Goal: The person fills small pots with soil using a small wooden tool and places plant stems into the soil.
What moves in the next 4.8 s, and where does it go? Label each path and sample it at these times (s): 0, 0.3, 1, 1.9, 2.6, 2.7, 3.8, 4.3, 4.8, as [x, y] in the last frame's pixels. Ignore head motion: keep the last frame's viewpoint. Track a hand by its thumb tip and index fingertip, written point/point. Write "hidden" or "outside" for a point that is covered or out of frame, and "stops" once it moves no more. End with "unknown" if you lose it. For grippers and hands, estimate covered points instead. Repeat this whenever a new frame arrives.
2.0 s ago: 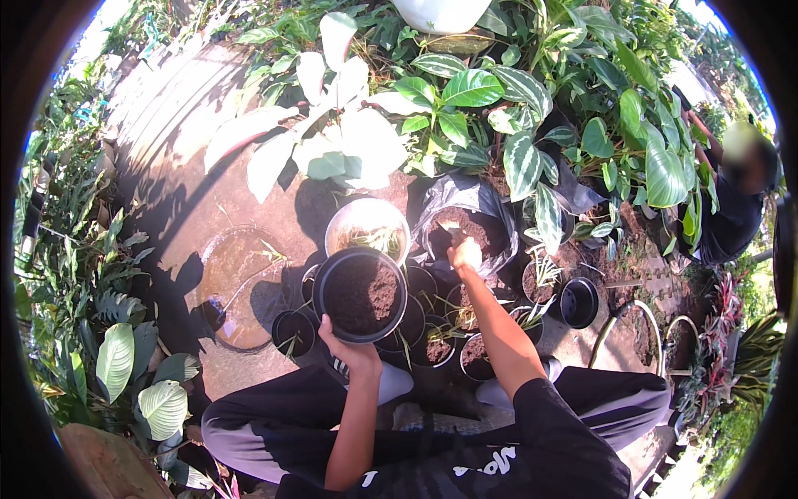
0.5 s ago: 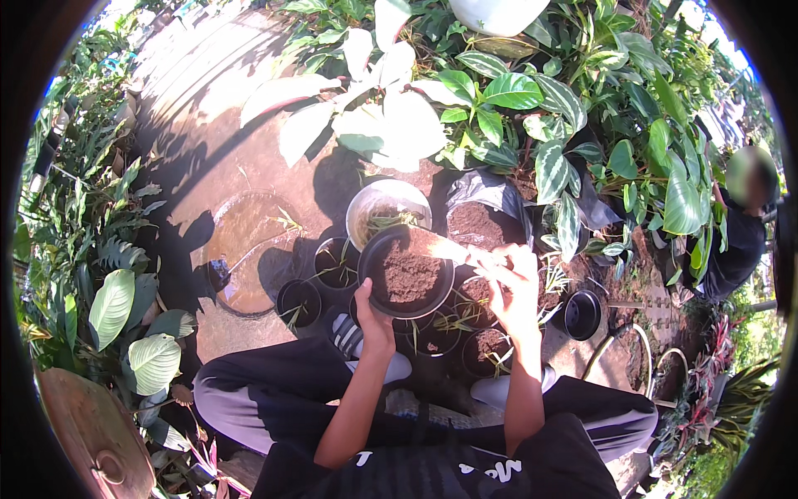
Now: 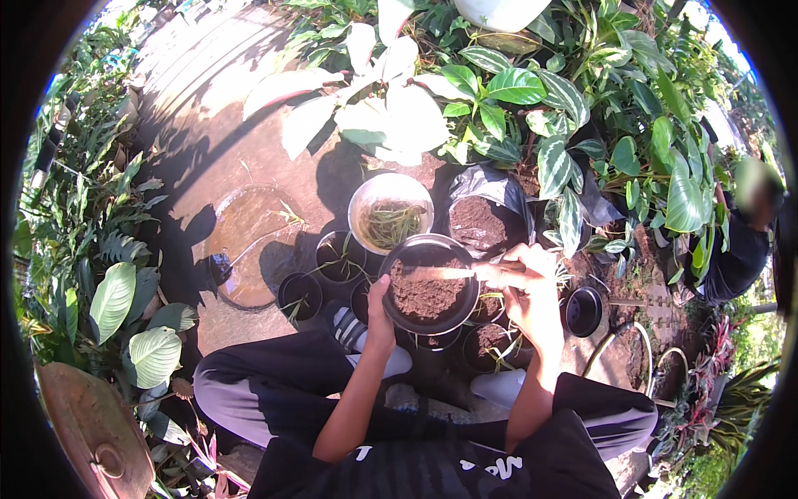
black plastic pot with soil: [429, 284] [434, 289] [407, 271] [391, 265] [393, 267] [397, 266] [402, 267] [403, 268] [415, 268]
small wooden-handled trowel: [464, 273] [466, 264] [507, 245] [488, 233] [489, 225] [491, 225] [487, 223] [497, 239] [480, 261]
left hand: [381, 277]/[400, 270] [384, 277]/[404, 271] [357, 272]/[377, 260] [345, 274]/[365, 261] [347, 277]/[366, 262] [348, 276]/[367, 262] [353, 276]/[375, 262] [357, 276]/[378, 263] [375, 275]/[389, 271]
right hand: [504, 287]/[486, 270] [507, 282]/[486, 263] [529, 268]/[530, 243] [485, 237]/[489, 241] [484, 239]/[499, 238] [485, 240]/[501, 238] [487, 236]/[494, 233] [504, 257]/[508, 242] [509, 278]/[505, 265]

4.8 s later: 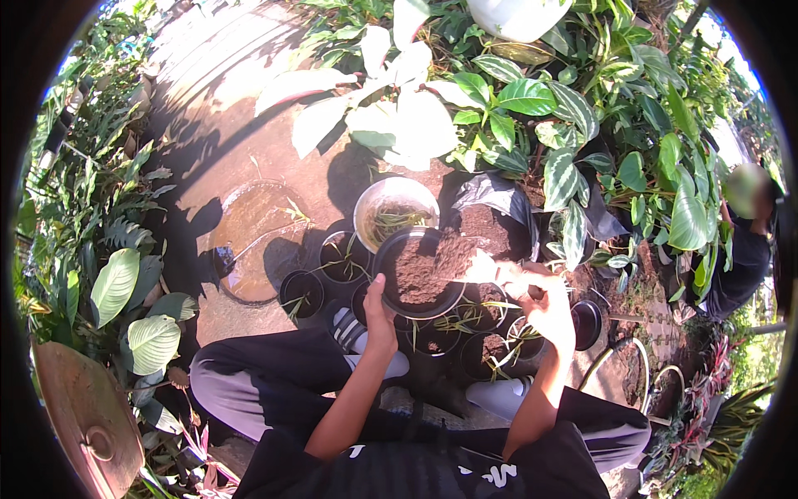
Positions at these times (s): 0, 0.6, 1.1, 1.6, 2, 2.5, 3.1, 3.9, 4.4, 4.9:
black plastic pot with soil: [419, 272] [429, 279] [431, 282] [440, 295] [433, 280] [431, 278] [433, 281] [434, 279] [431, 276] [428, 275]
small wooden-handled trowel: [484, 268] [461, 288] [463, 282] [462, 292] [483, 305] [460, 308] [478, 289] [453, 310] [474, 263] [463, 282]
left hand: [378, 276]/[393, 273] [387, 279]/[401, 272] [387, 278]/[403, 273] [395, 281]/[411, 274] [392, 280]/[402, 271] [392, 280]/[402, 270] [392, 281]/[402, 270] [392, 281]/[405, 272] [389, 280]/[403, 270] [383, 279]/[399, 268]
right hand: [511, 287]/[508, 274] [488, 303]/[477, 279] [497, 300]/[484, 278] [495, 313]/[486, 298] [509, 320]/[509, 301] [496, 311]/[490, 319] [516, 305]/[512, 302] [488, 316]/[480, 314] [506, 285]/[503, 279] [497, 299]/[493, 289]

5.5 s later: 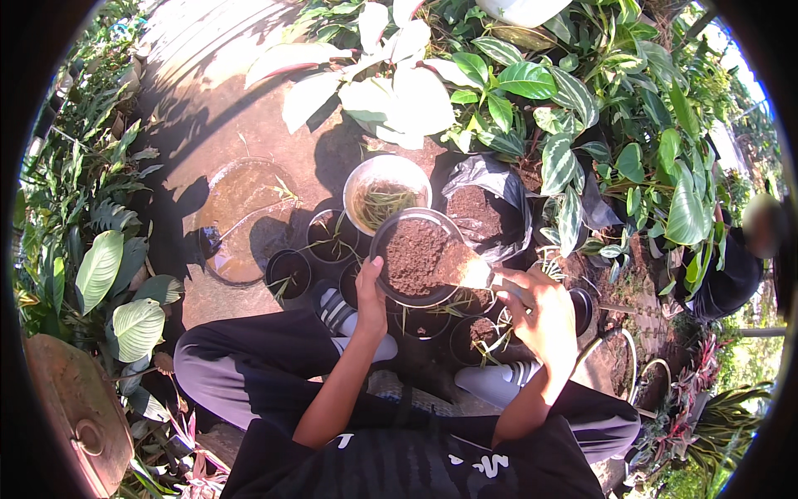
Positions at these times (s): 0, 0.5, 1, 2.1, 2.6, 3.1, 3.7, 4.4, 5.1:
black plastic pot with soil: [418, 257] [424, 265] [379, 243] [380, 245] [382, 246] [386, 247] [387, 248] [387, 246] [404, 250]
small wooden-handled trowel: [481, 274] [460, 283] [503, 235] [468, 220] [470, 214] [481, 203] [479, 204] [495, 232] [470, 225]
left hand: [376, 260]/[388, 250] [379, 261]/[394, 251] [333, 251]/[354, 236] [332, 256]/[353, 243] [336, 256]/[357, 243] [335, 257]/[359, 243] [341, 256]/[362, 244] [342, 254]/[363, 241] [358, 256]/[377, 245]
right hand: [506, 295]/[505, 273] [490, 300]/[487, 277] [524, 257]/[521, 243] [461, 229]/[475, 233] [469, 223]/[480, 227] [476, 214]/[481, 214] [475, 210]/[482, 208] [499, 246]/[501, 237] [494, 261]/[493, 239]

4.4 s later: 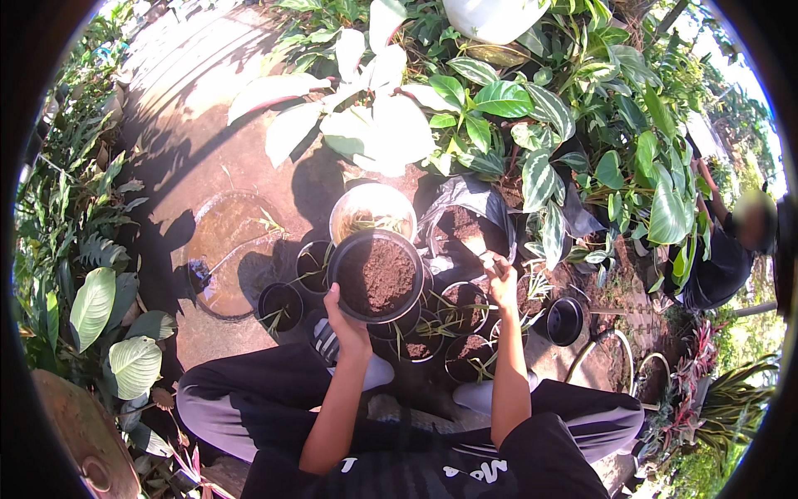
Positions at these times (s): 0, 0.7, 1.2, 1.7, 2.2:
black plastic pot with soil: [375, 276] [392, 278] stops
small wooden-handled trowel: [480, 251] [455, 250] [445, 265] [445, 269] [435, 298]
left hand: [332, 287]/[351, 272] [349, 288]/[366, 275] stops
right hand: [485, 265]/[486, 256] [481, 283]/[479, 262] [479, 295]/[469, 273] [479, 294]/[469, 270] [465, 312]/[459, 292]

